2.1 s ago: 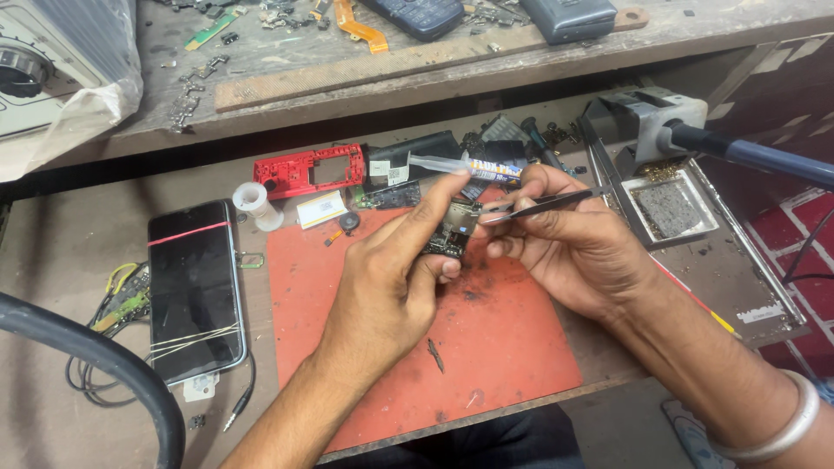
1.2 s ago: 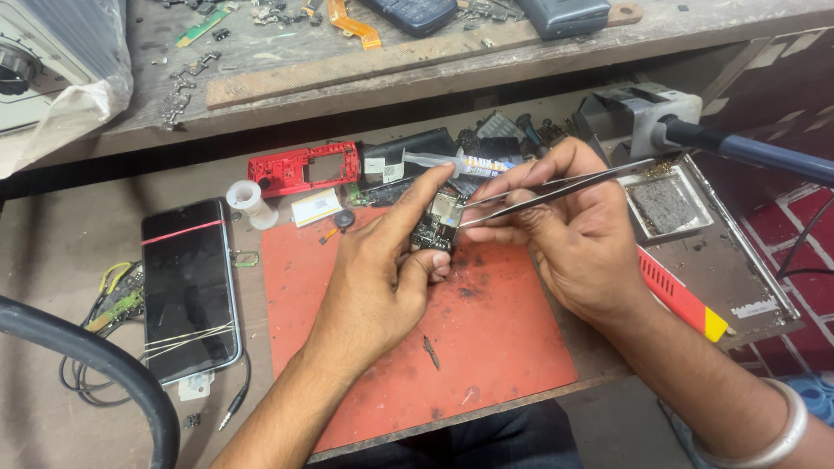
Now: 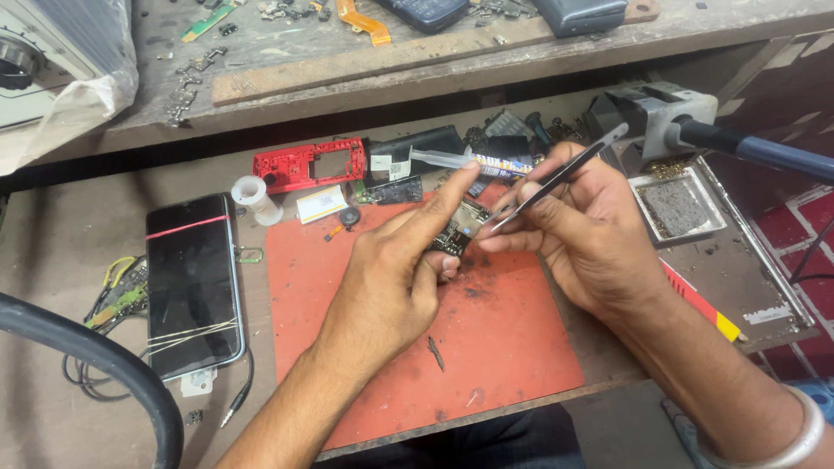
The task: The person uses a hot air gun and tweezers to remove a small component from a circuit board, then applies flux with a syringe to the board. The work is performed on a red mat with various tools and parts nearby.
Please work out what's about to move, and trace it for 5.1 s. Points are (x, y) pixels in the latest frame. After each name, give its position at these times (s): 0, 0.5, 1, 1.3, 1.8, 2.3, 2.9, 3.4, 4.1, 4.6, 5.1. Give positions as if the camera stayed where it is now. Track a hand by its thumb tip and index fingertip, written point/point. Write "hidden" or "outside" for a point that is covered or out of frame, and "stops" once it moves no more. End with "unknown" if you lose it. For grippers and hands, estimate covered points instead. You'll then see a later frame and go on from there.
small circuit board: (459, 228) (444, 212) (442, 210) (442, 211) (445, 218) (446, 220) (449, 223) (438, 212) (442, 218) stops
metal tweezers: (555, 180) (556, 186) (564, 188) (562, 189) (549, 190) (538, 193) (538, 193) (554, 196) (546, 191) (524, 201) (551, 189)
small silver foil cover: (467, 220) (451, 198) (447, 195) (447, 195) (449, 205) (450, 207) (452, 209) (443, 197) (446, 203) (447, 208) (449, 202)
left hand: (427, 257)/(473, 156) (444, 249)/(441, 151) (447, 248)/(437, 155) (450, 249)/(438, 158) (444, 255)/(445, 154) (448, 260)/(449, 158) (449, 263)/(455, 161) (444, 254)/(436, 159) (445, 259)/(448, 161) stops
right hand: (534, 188)/(537, 176) (531, 187)/(536, 179) (532, 187)/(540, 177) (528, 187)/(537, 178) (526, 193)/(526, 186) (519, 199)/(523, 189) (519, 198)/(518, 194) (519, 198)/(529, 186) (518, 197)/(523, 190) (511, 211)/(507, 200) (529, 192)/(531, 179)

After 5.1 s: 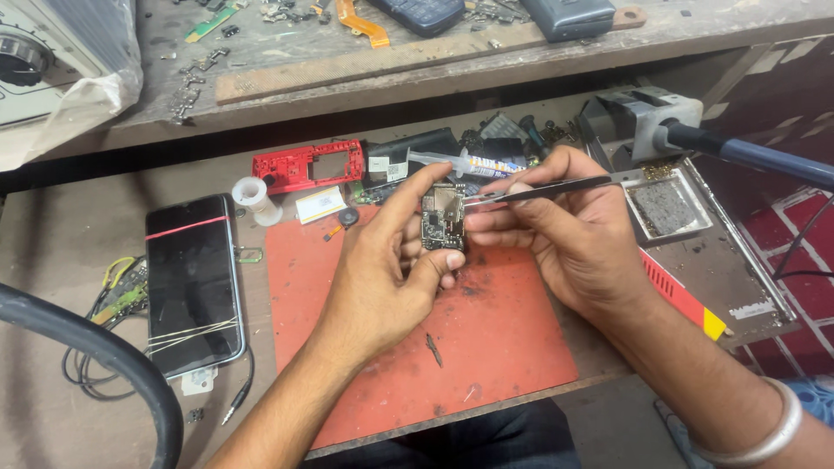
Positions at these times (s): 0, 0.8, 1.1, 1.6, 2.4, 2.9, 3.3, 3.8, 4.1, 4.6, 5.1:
metal tweezers: (547, 190) (548, 192) (547, 191) (539, 195) (542, 201) (538, 208) (534, 214) (537, 210) stops
left hand: (447, 259)/(446, 164) (448, 253)/(444, 158) (442, 253)/(444, 160) (429, 254)/(448, 155) (441, 252)/(448, 157) (451, 254)/(449, 166) (457, 256)/(452, 168) (452, 261)/(453, 171) (443, 264)/(459, 182) (444, 260)/(453, 154) (453, 249)/(429, 179)
right hand: (526, 192)/(528, 180) (519, 192)/(525, 182) (518, 192)/(523, 181) (516, 200)/(521, 192) (508, 206)/(516, 193) (505, 210)/(514, 198) (504, 218)/(511, 203) (508, 211)/(513, 202) (510, 215)/(521, 203) (516, 207)/(520, 194) (507, 210)/(516, 192)

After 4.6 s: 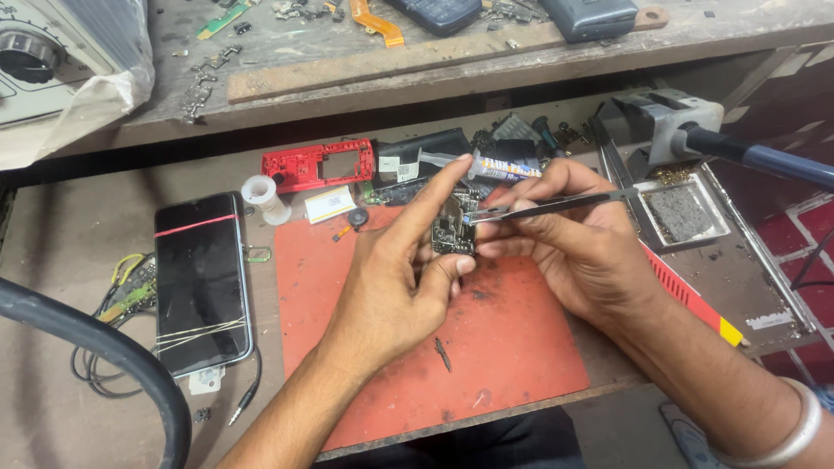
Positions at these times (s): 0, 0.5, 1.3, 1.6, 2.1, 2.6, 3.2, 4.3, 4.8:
metal tweezers: (550, 207) (550, 209) (547, 208) (552, 210) (612, 183) (626, 185) (533, 228) (518, 236) (551, 185)
small silver foil cover: (455, 210) (456, 204) (458, 205) (456, 208) (452, 201) (463, 203) (465, 216) (476, 213) hidden
left hand: (454, 263)/(465, 156) (463, 251)/(440, 181) (465, 255)/(447, 180) (461, 256)/(449, 181) (460, 255)/(440, 174) (461, 260)/(460, 172) (463, 273)/(461, 184) (465, 273)/(472, 190) (468, 273)/(473, 188)
right hand: (528, 210)/(532, 197) (519, 212)/(528, 195) (520, 209)/(530, 198) (518, 210)/(526, 201) (578, 183)/(578, 161) (570, 192)/(551, 183) (518, 208)/(477, 207) (512, 211)/(485, 213) (551, 151)/(545, 149)

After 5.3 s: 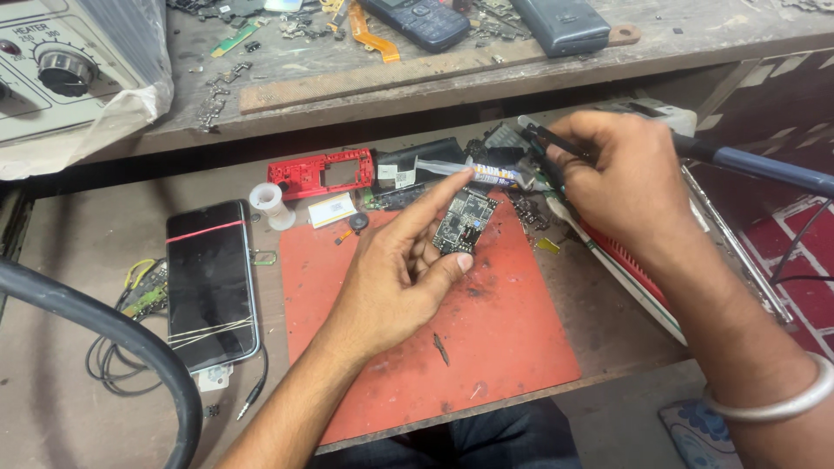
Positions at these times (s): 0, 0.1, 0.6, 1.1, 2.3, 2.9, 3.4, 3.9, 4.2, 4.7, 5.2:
small circuit board: (464, 223) (461, 222) (465, 223) (445, 222) (439, 216) (449, 229) (452, 230) (481, 199) (489, 189) (487, 189) (429, 244)
metal tweezers: (560, 143) (566, 139) (528, 176) (512, 187) (514, 193) (470, 193) (491, 252) (516, 239) (519, 235) (520, 239) (470, 276)
left hand: (462, 266)/(465, 169) (458, 267)/(453, 159) (454, 263)/(453, 197) (431, 255)/(433, 203) (442, 247)/(417, 218) (416, 228)/(420, 193) (423, 237)/(423, 220) (416, 219)/(422, 198) (430, 235)/(432, 223) (353, 203)/(365, 191) (360, 222)/(370, 166)
right hand: (549, 144)/(547, 132) (549, 144)/(546, 127) (494, 205)/(483, 199) (485, 215)/(477, 208) (468, 218)/(464, 199) (447, 210)/(431, 200) (459, 257)/(443, 205) (480, 227)/(487, 177) (488, 223)/(504, 172) (489, 225)/(505, 174) (453, 278)/(439, 183)

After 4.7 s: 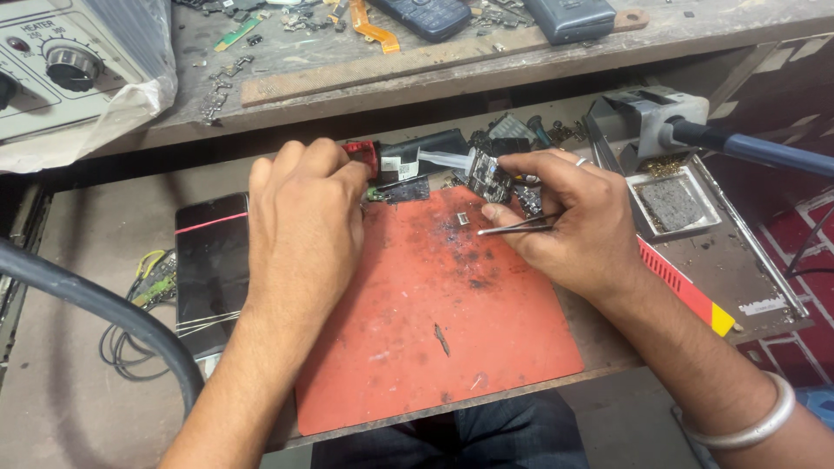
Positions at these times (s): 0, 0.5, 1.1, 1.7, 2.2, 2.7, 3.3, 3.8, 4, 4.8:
small circuit board: (487, 176) (429, 233) (426, 236) (429, 244) stops
metal tweezers: (521, 227) (471, 265) (472, 265) (520, 224) (544, 161) (528, 192) (541, 180) (549, 200) (546, 205) (549, 198)
left hand: (351, 191)/(363, 179) (358, 210)/(367, 153) (404, 258)/(400, 192) (378, 232)/(376, 185) (323, 215)/(370, 198) (359, 239)/(340, 255) (326, 279)/(345, 253) (353, 236)/(355, 210) (351, 242)/(358, 220) (403, 263)/(396, 229)
right hand: (489, 213)/(505, 161) (453, 267)/(438, 170) (448, 258)/(438, 166) (487, 214)/(492, 162) (515, 178)/(500, 167) (497, 197)/(487, 182) (509, 180)/(501, 159) (501, 202)/(497, 180) (496, 209)/(491, 191) (513, 204)/(503, 192)

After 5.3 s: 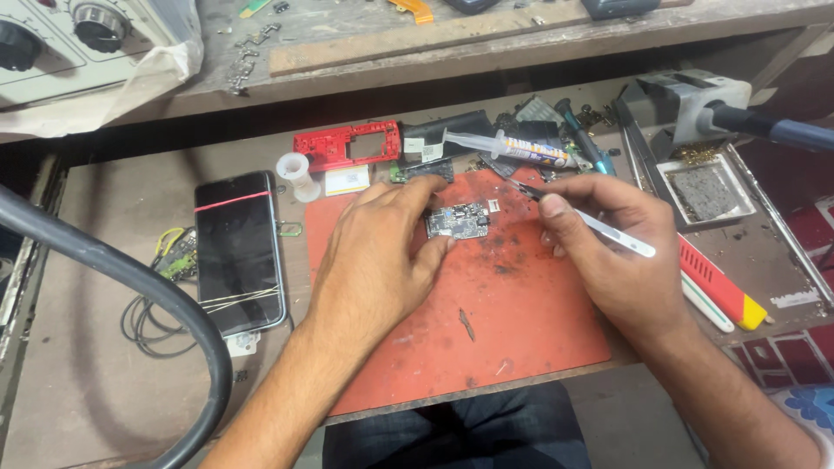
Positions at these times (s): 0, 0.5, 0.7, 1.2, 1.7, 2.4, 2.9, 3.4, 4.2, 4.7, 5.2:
metal tweezers: (586, 220) (587, 223) (585, 217) (649, 196) (568, 191) (566, 211) (557, 232) (583, 173) (579, 174) (699, 123) (698, 120)
flux syringe: (508, 147) (508, 147) (508, 147) (513, 148) (506, 154) (432, 133) (404, 152) (404, 156) stops
left hand: (444, 243)/(440, 185) (432, 227)/(430, 179) (425, 228)/(425, 200) (444, 154)/(446, 134) (456, 132)/(457, 115) (440, 162)/(367, 28) (415, 161)/(330, 55) (415, 168)/(334, 73) stops
right hand: (546, 207)/(540, 196) (547, 207)/(542, 190) (550, 211)/(551, 198) (622, 175)/(615, 164) (517, 195)/(527, 140) (500, 199)/(504, 145) (516, 216)/(502, 186) (550, 178)/(546, 178) (566, 178)/(575, 163) (668, 123)/(693, 112) (652, 112)/(651, 77)

